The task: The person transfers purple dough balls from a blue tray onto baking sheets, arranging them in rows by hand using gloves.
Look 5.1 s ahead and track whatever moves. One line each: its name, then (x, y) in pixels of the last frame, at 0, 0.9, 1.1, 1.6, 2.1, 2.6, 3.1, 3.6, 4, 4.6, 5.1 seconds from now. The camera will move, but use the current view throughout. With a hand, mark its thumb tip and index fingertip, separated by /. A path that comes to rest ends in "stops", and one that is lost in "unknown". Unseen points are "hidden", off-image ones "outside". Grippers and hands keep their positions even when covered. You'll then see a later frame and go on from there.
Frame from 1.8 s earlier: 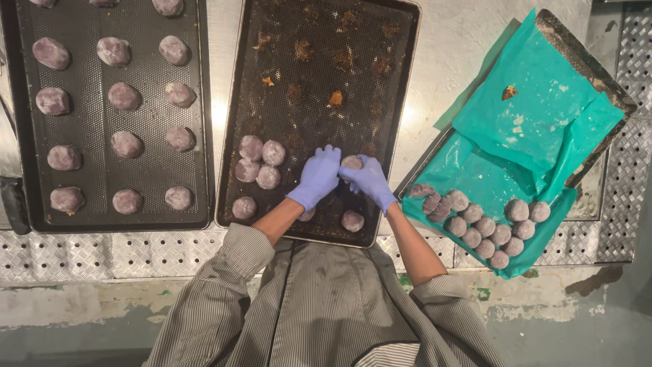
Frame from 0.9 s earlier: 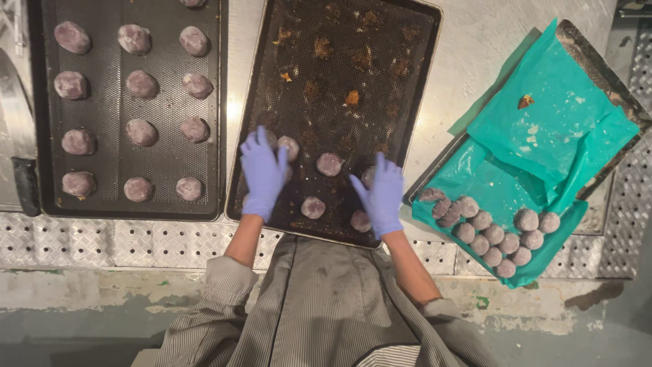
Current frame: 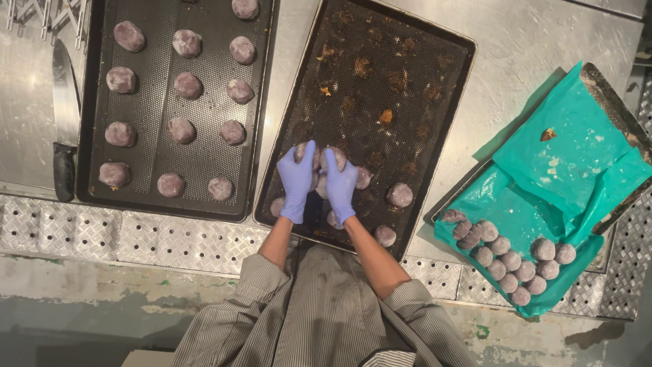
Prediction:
purple dough ball: (306, 154) (303, 159) (303, 160) (308, 130) (314, 97) (284, 99) stops
purple dough ball: (333, 159) (372, 118) (369, 120) (361, 120) stops
purple dough ball: (323, 186) (383, 150) (383, 150) (413, 144) (410, 141) (395, 136) stops
purple dough ball: hidden hidden hidden hidden hidden hidden hidden hidden hidden (447, 193) (369, 77)
purple dough ball: (544, 249) (544, 249) (544, 249) (544, 249) (544, 249) (544, 249) (544, 249) (556, 241) (524, 223) (459, 186) (400, 96)
left hand: (310, 144)/(305, 151) (303, 149)/(295, 158) (305, 155)/(294, 159) (322, 86)/(313, 99) (332, 99)/(325, 88) (480, 228)/(488, 206) (501, 255)/(506, 238) (505, 255)/(507, 234) (551, 278)/(552, 250) (447, 185)/(439, 191) (376, 73)/(357, 77)
right hand: (328, 154)/(325, 153) (371, 114)/(372, 133) (369, 116)/(372, 134) (421, 109)/(419, 120) (432, 138)/(441, 132) (525, 258)/(570, 262) (526, 247)/(552, 240) (549, 247)/(552, 245) (555, 254)/(544, 249) (467, 173)/(456, 181) (401, 79)/(403, 96)

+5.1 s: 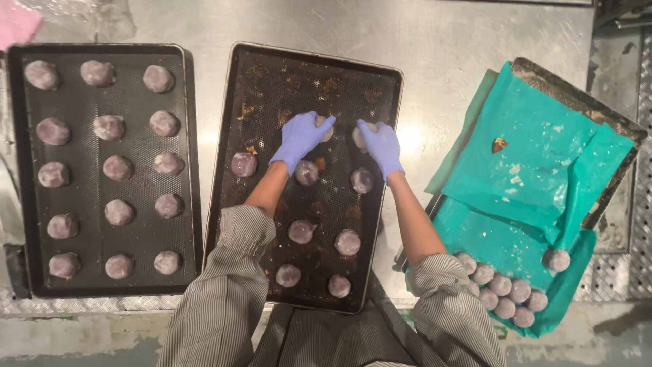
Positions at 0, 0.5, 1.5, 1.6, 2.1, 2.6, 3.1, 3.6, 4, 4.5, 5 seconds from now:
purple dough ball: (557, 260) (557, 260) (557, 260) (557, 260) (557, 260) (557, 245) (406, 245) (243, 112) (237, 116) stops
purple dough ball: hidden hidden hidden hidden hidden hidden hidden hidden hidden (456, 268) (466, 278)
left hand: (333, 120)/(316, 125) (316, 193)/(312, 165) (297, 159)/(285, 127) (324, 146)/(316, 113) (361, 154)/(349, 118) (467, 260)/(459, 240) (415, 243)/(415, 233) (256, 104)/(243, 97) (420, 246)/(428, 230) (436, 262)/(440, 254) (445, 271)/(451, 264)
right hand: (360, 120)/(368, 132) (350, 193)/(362, 171) (358, 149)/(372, 122) (360, 152)/(377, 124) (536, 261)/(567, 266) (551, 238)/(557, 237) (405, 265)/(421, 235) (450, 271)/(463, 262) (470, 277)/(485, 260) (460, 284)/(474, 270) (461, 288)/(470, 268)

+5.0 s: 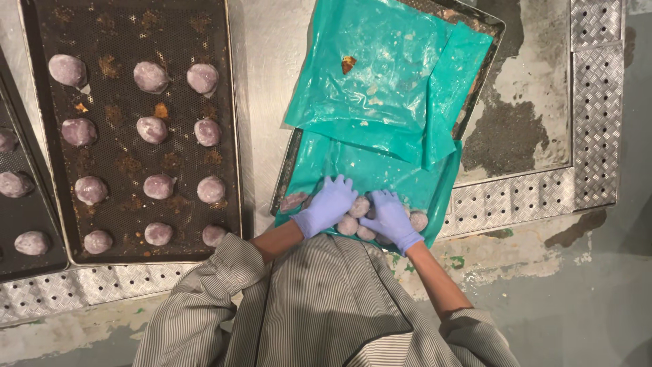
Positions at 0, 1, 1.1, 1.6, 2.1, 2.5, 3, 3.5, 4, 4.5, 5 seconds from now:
stained dark baking sheet: (138, 120) (138, 120) (138, 120) (138, 120) (138, 120) (138, 120) (138, 120) (138, 120) (138, 120) (151, 152) (196, 127)
purple dough ball: (158, 187) (158, 187) (158, 187) (158, 187) (158, 187) (158, 187) (158, 187) (158, 187) (158, 187) (166, 201) (215, 175)
purple dough ball: (211, 190) (211, 190) (211, 190) (211, 190) (211, 190) (211, 190) (211, 190) (211, 190) (211, 190) (217, 203) (273, 173)
purple dough ball: (78, 131) (78, 131) (78, 131) (78, 131) (78, 131) (78, 131) (78, 131) (78, 131) (78, 131) (94, 147) (126, 118)
purple dough ball: (152, 129) (152, 129) (152, 129) (152, 129) (152, 129) (152, 129) (152, 129) (152, 129) (152, 129) (164, 143) (208, 106)
purple dough ball: (207, 131) (207, 131) (207, 131) (207, 131) (207, 131) (207, 131) (207, 131) (207, 131) (207, 131) (217, 144) (270, 104)
purple dough ball: (151, 77) (151, 77) (151, 77) (151, 77) (151, 77) (151, 77) (151, 77) (151, 77) (151, 77) (167, 91) (205, 43)
purple dough ball: (203, 79) (203, 79) (203, 79) (203, 79) (203, 79) (203, 79) (203, 79) (203, 79) (203, 79) (213, 92) (257, 37)
purple dough ball: (67, 70) (67, 70) (67, 70) (67, 70) (67, 70) (67, 70) (67, 70) (67, 70) (67, 70) (87, 86) (111, 45)
purple dough ball: hidden hidden (379, 192) (395, 180) (206, 35) (171, 26) (171, 26) (171, 26) (171, 26) (192, 32) outside
purple dough ball: (359, 206) (354, 196) (351, 189) (297, 190) (174, 167) (106, 52) (142, 29) (131, 26) (131, 26) (150, 32) outside
purple dough ball: hidden hidden hidden (283, 201) (166, 185) (118, 112) (56, 20) (65, 29) (65, 29) (79, 35) outside
left hand: (342, 204)/(346, 196) (338, 195)/(342, 188) (336, 199)/(335, 182) (299, 209)/(289, 189) (176, 184)/(166, 164) (72, 47)/(80, 41) (55, 2)/(65, 23) (36, 78)/(22, 73) (64, 148)/(58, 150) (70, 150)/(67, 150) (99, 128)/(96, 123)
right hand: (360, 219)/(368, 197) (363, 199)/(373, 198) (368, 186)/(376, 192) (416, 158)/(402, 176) (202, 47)/(214, 32) (104, 36)/(125, 41) (121, 21)/(147, 38) (169, 70)/(185, 68) (251, 157)/(262, 157) (255, 156)/(264, 163) (302, 114)/(305, 123)

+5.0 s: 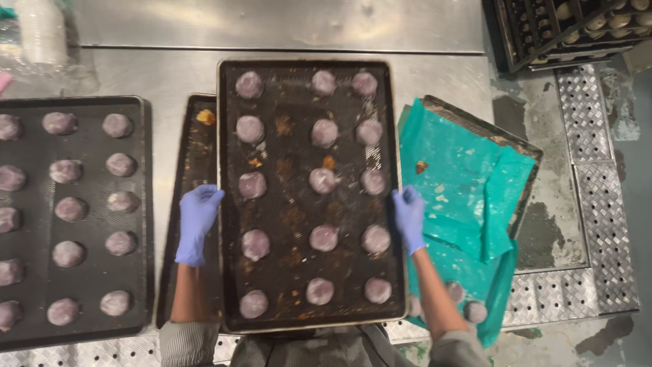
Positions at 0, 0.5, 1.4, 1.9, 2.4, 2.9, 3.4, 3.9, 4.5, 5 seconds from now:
stained dark baking sheet: (310, 196) (446, 180) (449, 143) stops
baking sheet with orange crumbs: (192, 194) (192, 194) (192, 194) (192, 194) (192, 194) (192, 194) (192, 194) (192, 194) (287, 198) (275, 202)
purple dough ball: (324, 238) (474, 220) (487, 167) stops
purple dough ball: (376, 239) (522, 209) (512, 141) stops
purple dough ball: (252, 185) (392, 190) (426, 173) stops
purple dough ball: (323, 179) (456, 168) (454, 136) stops
purple dough ball: (374, 181) (503, 157) (478, 111) stops
purple dough ball: (324, 133) (443, 124) (426, 111) stops
purple dough ball: (369, 131) (486, 113) (441, 88) (441, 88) (441, 88) (441, 88) (441, 88) (441, 88) (441, 88) hidden
purple dough ball: (250, 128) (374, 141) (390, 144) stops
purple dough ball: (365, 84) (470, 69) (411, 65) (411, 65) (411, 65) (411, 65) (411, 65) (411, 65) (411, 65) hidden
purple dough ball: (323, 83) (432, 79) (391, 87) stops
purple dough ball: (249, 85) (362, 101) (361, 122) stops
purple dough ball: hidden hidden (449, 274) (469, 253) (359, 238) (202, 273) (195, 267) (189, 267) (176, 261) (160, 270)
left hand: (220, 190)/(215, 186) (366, 210)/(363, 207) (403, 233)/(398, 226) (465, 267)/(464, 242) (363, 242)/(356, 232) (216, 274)/(190, 266) (209, 270)/(187, 257) (205, 269)/(183, 261) (193, 258)/(176, 252) (163, 260)/(167, 259)
right hand: (395, 191)/(397, 198) (521, 160)/(529, 164) (510, 148)/(519, 135) (482, 269)/(498, 262) (455, 263)/(470, 249) (454, 261)/(470, 255) (259, 224)/(268, 215) (279, 223)/(291, 218) (335, 225)/(347, 233) (325, 257)/(326, 250)

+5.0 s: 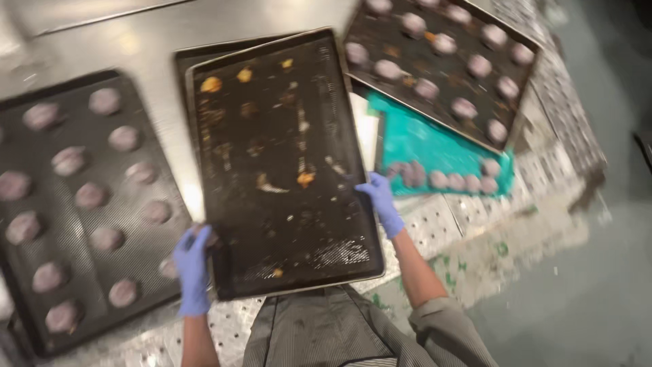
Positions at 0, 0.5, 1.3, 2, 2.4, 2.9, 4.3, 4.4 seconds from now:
baking sheet with orange crumbs: (283, 165) (435, 218) (403, 248) hidden hidden hidden hidden hidden
purple dough ball: (207, 238) (262, 212) (253, 181) (241, 229) (240, 241) (236, 248) (262, 223) (262, 223)
left hand: (205, 228)/(208, 229) (271, 208)/(269, 204) (268, 189)/(250, 175) (258, 230)/(234, 215) (259, 233)/(232, 224) (260, 241)/(230, 233) (472, 158)/(457, 152) (484, 145)/(470, 142)
right hand: (358, 186)/(356, 181) (481, 290)/(484, 284) (450, 281)/(450, 276) (408, 169)/(409, 166) (403, 170)/(406, 166) (409, 173)/(413, 169) (455, 167)/(462, 149) (458, 165)/(466, 141)

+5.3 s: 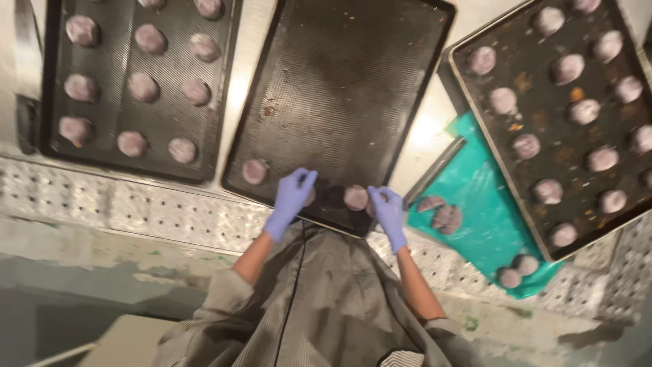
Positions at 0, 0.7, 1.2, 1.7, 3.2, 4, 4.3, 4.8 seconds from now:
clean perforated baking sheet: (338, 102) (338, 102) (338, 102) (338, 102) (338, 102) (338, 102) (338, 102) (334, 135)
purple dough ball: (308, 195) (303, 190) (303, 190) (303, 190) (303, 190) (302, 197) (297, 197) (307, 216)
purple dough ball: (356, 198) (306, 183) (344, 204) (380, 223) hidden (330, 216) (335, 217) (354, 233)
purple dough ball: hidden (308, 170) (283, 148) (260, 127) stops
purple dough ball: (526, 264) (526, 264) (526, 264) (520, 271) (362, 190) (325, 152) stops
purple dough ball: (509, 277) (509, 277) (509, 277) hidden (376, 186) (370, 164) stops
left hand: (314, 174)/(313, 184) (313, 145)/(309, 168) (284, 107)/(279, 106) (418, 202)/(422, 188) (364, 163)/(362, 180) (292, 208)/(301, 188) (291, 218)/(290, 189) (266, 224)/(248, 224)
right hand: (370, 187)/(369, 196) (316, 166)/(320, 180) (347, 197)/(355, 193) (515, 270)/(546, 278) (382, 169)/(379, 179) (314, 217)/(324, 197) (318, 224)/(326, 207) (384, 186)/(396, 181)

